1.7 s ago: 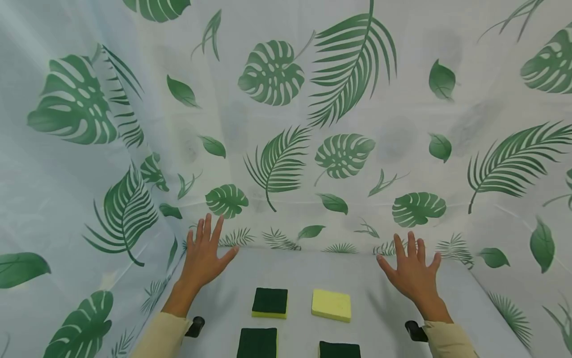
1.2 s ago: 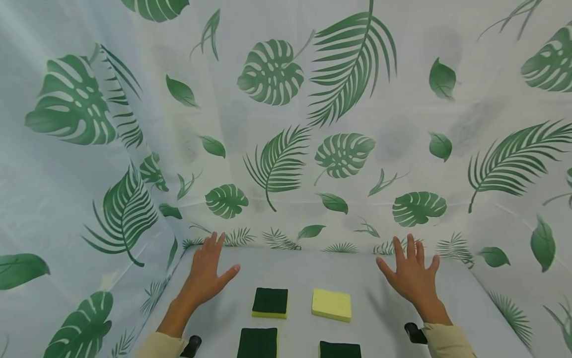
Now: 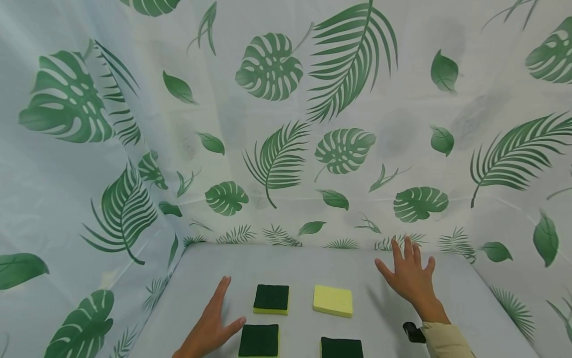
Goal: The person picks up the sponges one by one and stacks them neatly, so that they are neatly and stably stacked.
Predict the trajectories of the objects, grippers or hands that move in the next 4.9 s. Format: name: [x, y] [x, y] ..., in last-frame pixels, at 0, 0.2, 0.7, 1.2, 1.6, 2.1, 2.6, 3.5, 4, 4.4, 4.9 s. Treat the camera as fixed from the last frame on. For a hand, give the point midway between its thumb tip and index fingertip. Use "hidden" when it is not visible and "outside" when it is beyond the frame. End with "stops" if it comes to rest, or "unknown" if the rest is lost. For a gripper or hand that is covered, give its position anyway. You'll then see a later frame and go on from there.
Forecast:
left hand: [249, 293] [251, 301] [256, 316] [261, 324] [263, 331] stops

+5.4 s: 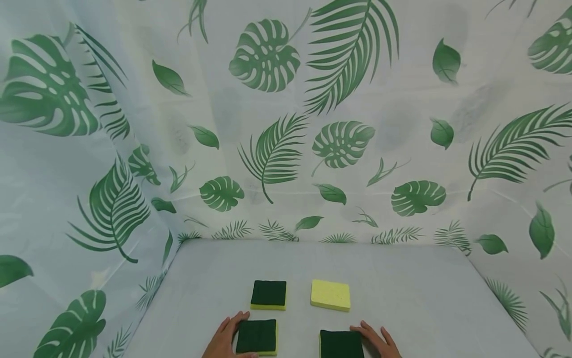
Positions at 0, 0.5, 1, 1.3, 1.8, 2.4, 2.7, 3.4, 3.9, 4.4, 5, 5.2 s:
yellow sponge with dark green scouring top: [341, 346] [339, 344] [334, 339] [324, 336] [314, 333] [302, 330] [298, 328] [289, 326] [280, 325] [273, 327] [263, 330] [260, 330]
right hand: [359, 342] [360, 339] [352, 335] [342, 329] [333, 326] [322, 323] [317, 322] [308, 321] [300, 319] [292, 323] [283, 325] [281, 326]

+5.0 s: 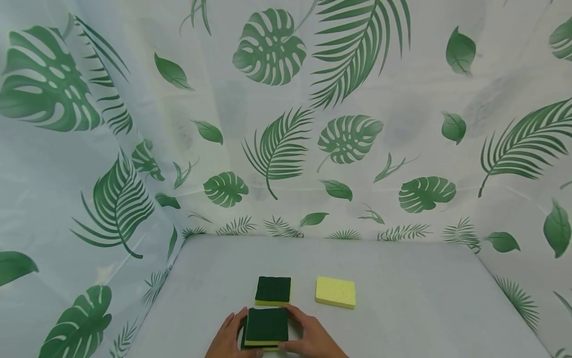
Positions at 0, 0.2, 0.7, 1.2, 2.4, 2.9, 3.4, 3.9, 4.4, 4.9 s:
right hand: [287, 322] [285, 323] [283, 324] [283, 327] [290, 320] [307, 309] [321, 303] [334, 295] [344, 290] [351, 291]

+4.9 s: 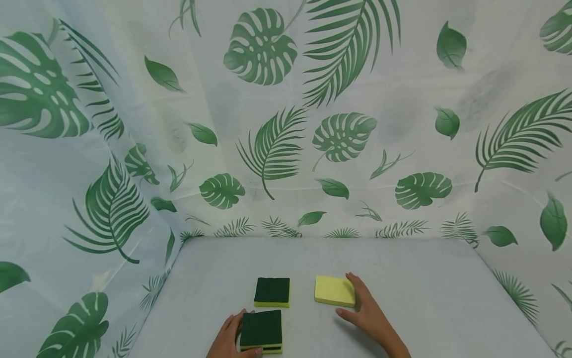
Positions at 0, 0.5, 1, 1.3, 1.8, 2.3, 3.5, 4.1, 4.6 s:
plain yellow sponge: [335, 290] [335, 290] [335, 290] [334, 290] [333, 291] [334, 291] [334, 288] [327, 284] [319, 283]
right hand: [349, 290] [354, 292] [355, 291] [354, 292] [353, 293] [354, 294] [353, 290] [346, 285] [338, 284]

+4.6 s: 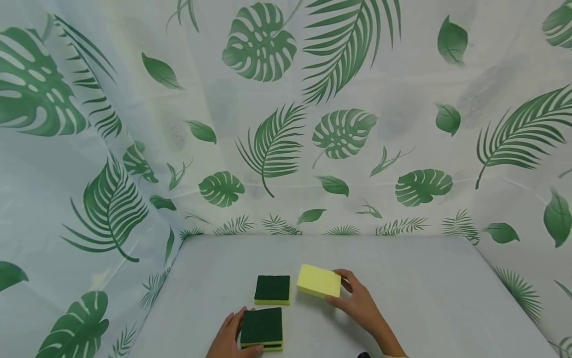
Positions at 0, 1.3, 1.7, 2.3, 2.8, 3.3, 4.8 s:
plain yellow sponge: [319, 281] [299, 291] [294, 292] [287, 294] [281, 299] [274, 306] [263, 319]
right hand: [338, 282] [318, 289] [312, 290] [305, 291] [300, 295] [293, 301] [283, 315]

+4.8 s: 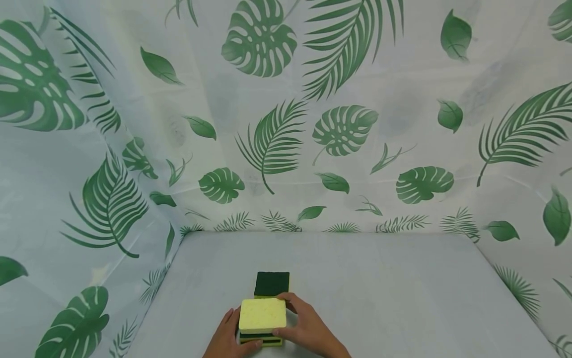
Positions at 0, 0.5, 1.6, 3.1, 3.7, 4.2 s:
right hand: [282, 311] [281, 313] [288, 300] [303, 287] [302, 288] unknown

